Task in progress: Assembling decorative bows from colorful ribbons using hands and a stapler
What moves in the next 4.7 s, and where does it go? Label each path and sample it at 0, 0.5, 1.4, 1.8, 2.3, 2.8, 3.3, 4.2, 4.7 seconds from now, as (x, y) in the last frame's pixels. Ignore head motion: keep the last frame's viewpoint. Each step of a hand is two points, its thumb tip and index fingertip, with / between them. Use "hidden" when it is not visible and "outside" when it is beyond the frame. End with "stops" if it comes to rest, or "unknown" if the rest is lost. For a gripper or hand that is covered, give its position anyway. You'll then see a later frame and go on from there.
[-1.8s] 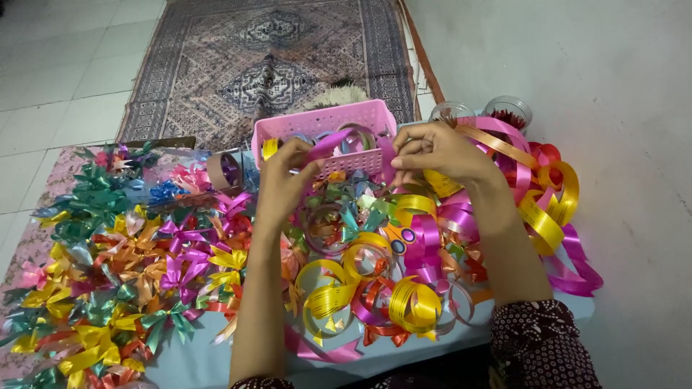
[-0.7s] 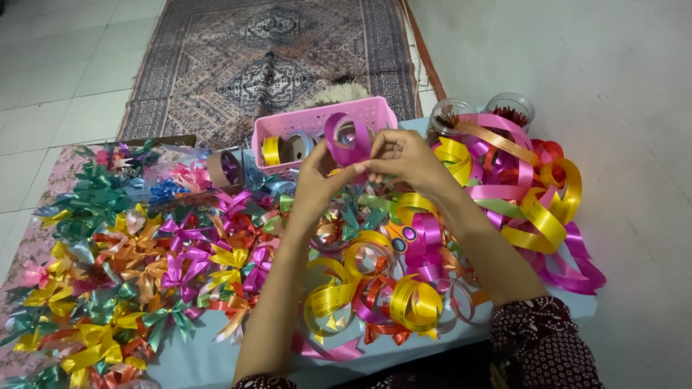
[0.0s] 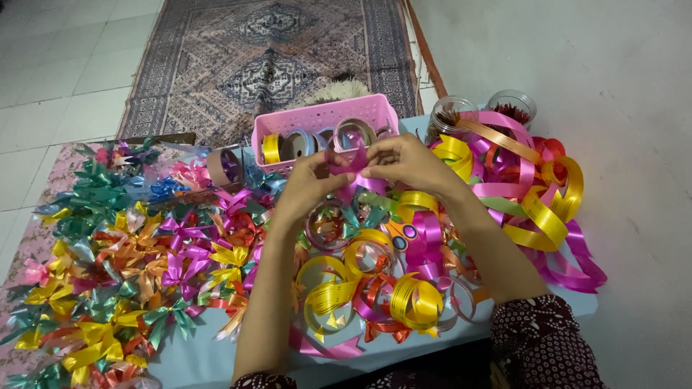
magenta ribbon strip: (356, 173) (352, 155) (350, 154) (351, 155) (351, 155) (360, 157) (360, 164) (363, 170) (361, 174)
left hand: (354, 184)/(351, 172) (363, 168)/(356, 157) (359, 169)/(351, 161) (360, 169)/(354, 160) (365, 168)/(358, 161) (367, 175)/(364, 167) (361, 173)/(364, 165) (348, 176)/(353, 163) (352, 176)/(356, 168)
right hand: (363, 176)/(357, 165) (364, 165)/(368, 158) (361, 160)/(364, 154) (360, 164)/(363, 157) (362, 164)/(365, 153) (374, 134)/(359, 142) (363, 151)/(365, 155) (362, 165)/(360, 155) (358, 167)/(356, 157)

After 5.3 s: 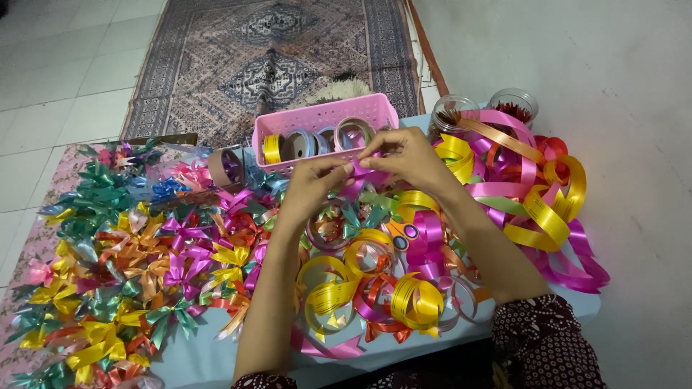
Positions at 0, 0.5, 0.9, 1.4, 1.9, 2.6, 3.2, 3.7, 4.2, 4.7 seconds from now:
magenta ribbon strip: (363, 174) (363, 177) (364, 178) (368, 177) (372, 183) (353, 189) (353, 190) (352, 191) (352, 190) (358, 194)
thin red twist tie: hidden hidden hidden hidden hidden hidden hidden hidden (510, 93) (432, 114)
left hand: (353, 170)/(360, 169) (357, 176)/(360, 175) (354, 178)/(361, 179) (361, 182)/(367, 174) (361, 194)/(366, 188) (342, 192)/(345, 189) (342, 195)/(343, 192) (341, 195)/(342, 192) (341, 195)/(344, 191) (346, 196)/(346, 196)
right hand: (361, 167)/(359, 156) (364, 173)/(358, 162) (363, 173)/(358, 163) (366, 171)/(360, 161) (370, 172)/(364, 168) (523, 83)/(516, 83) (521, 109)/(519, 110) (515, 111)/(513, 122) (530, 94)/(517, 89) (441, 111)/(446, 97)

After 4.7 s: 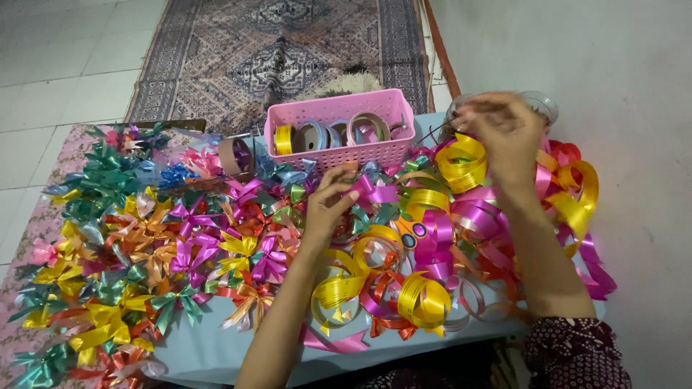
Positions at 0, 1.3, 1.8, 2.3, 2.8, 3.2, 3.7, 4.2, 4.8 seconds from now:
magenta ribbon strip: (371, 192) (381, 199) (383, 209) (385, 207) (386, 203) (387, 205) (377, 193) (349, 178) (362, 184)
thin red twist tie: (454, 116) (375, 187) (379, 185) (380, 188) (379, 185) (381, 179) (387, 166) hidden hidden
left hand: (359, 193)/(359, 194) (374, 202)/(375, 201) (371, 208)/(372, 209) (371, 206)/(372, 207) (370, 205)/(371, 205) (376, 208)/(377, 207) (364, 199)/(365, 199) (337, 181)/(337, 179) (352, 187)/(351, 182)
right hand: (464, 112)/(470, 98) (382, 187)/(380, 178) (391, 189)/(385, 184) (393, 194)/(382, 183) (382, 180)/(381, 176) (383, 178)/(384, 173) (389, 173)/(390, 167) (378, 199)/(371, 182) (372, 197)/(370, 187)

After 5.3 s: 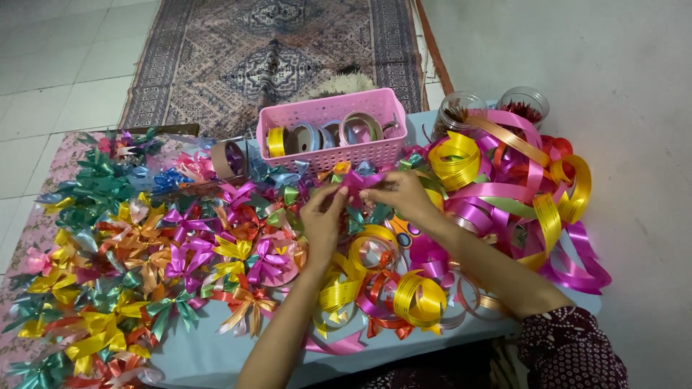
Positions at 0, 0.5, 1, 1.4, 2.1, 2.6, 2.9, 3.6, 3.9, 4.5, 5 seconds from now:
magenta ribbon strip: (359, 184) (362, 185) (363, 188) (364, 189) (366, 190) (360, 201) (357, 204) (359, 206) (355, 204) (354, 203) (348, 200)
left hand: (345, 188)/(344, 185) (349, 190)/(349, 185) (354, 192)/(353, 189) (357, 194)/(352, 187) (353, 190)/(351, 189) (357, 197)/(353, 193) (355, 196)/(354, 193) (358, 196)/(356, 194) (355, 194)/(354, 192) (351, 191)/(351, 191) (354, 190)/(352, 185)
right hand: (363, 197)/(362, 188) (362, 200)/(362, 193) (363, 196)/(366, 194) (365, 196)/(366, 196) (358, 198)/(355, 180) (360, 198)/(355, 193) (362, 199)/(357, 197) (367, 199)/(359, 200) (361, 205)/(357, 206) (356, 212)/(352, 206) (359, 204)/(354, 201)

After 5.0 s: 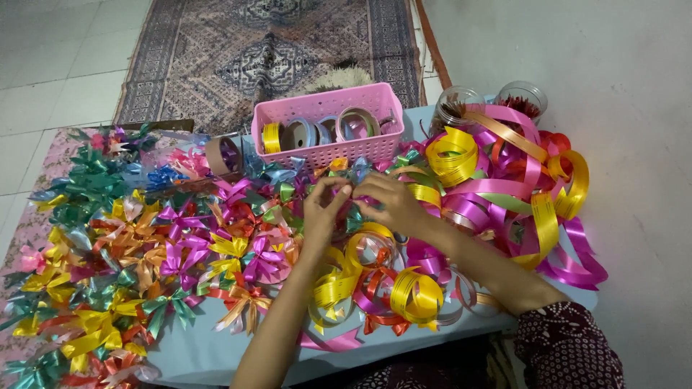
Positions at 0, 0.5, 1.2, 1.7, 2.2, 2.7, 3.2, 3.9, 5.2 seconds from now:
magenta ribbon strip: (345, 197) (353, 194) (350, 195) (350, 197) (345, 187) (353, 187) (360, 185) (383, 205) (354, 204)
left hand: (351, 187)/(349, 182) (364, 196)/(361, 193) (357, 195)/(357, 192) (350, 195)/(354, 193) (335, 181)/(337, 181) (348, 186)/(349, 185) (351, 190)/(352, 191) (370, 210)/(369, 206) (360, 201)/(358, 203)
right hand: (355, 200)/(351, 198) (361, 193)/(358, 191) (357, 196)/(356, 180) (352, 199)/(355, 200) (350, 195)/(353, 191) (351, 196)/(358, 197) (358, 199)/(357, 190) (373, 200)/(366, 201) (371, 200)/(369, 201)

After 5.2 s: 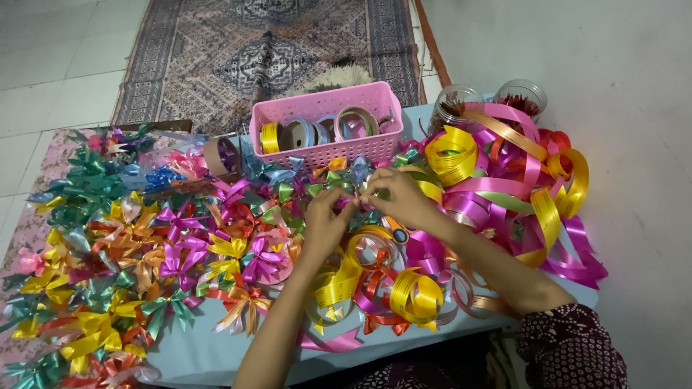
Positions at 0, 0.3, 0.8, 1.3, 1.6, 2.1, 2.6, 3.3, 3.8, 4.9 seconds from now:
magenta ribbon strip: (353, 204) (343, 199) (351, 197) (358, 204) (365, 205) (372, 206) (355, 192) (342, 194) stops
left hand: (359, 202)/(357, 204) (353, 201)/(356, 202) (359, 201)/(357, 193) (361, 208)/(359, 202) (363, 208)/(362, 203) (363, 206)/(365, 204) (354, 198)/(351, 194) (352, 192)/(349, 192) (353, 190)/(352, 188) (350, 191)/(348, 196)
right hand: (370, 200)/(368, 202) (357, 200)/(360, 200) (363, 194)/(364, 194) (361, 192)/(362, 196) (363, 189)/(360, 191) (370, 196)/(368, 200) (372, 173)/(360, 178) (356, 199)/(351, 203) (358, 198)/(355, 197) (356, 195)/(351, 197)

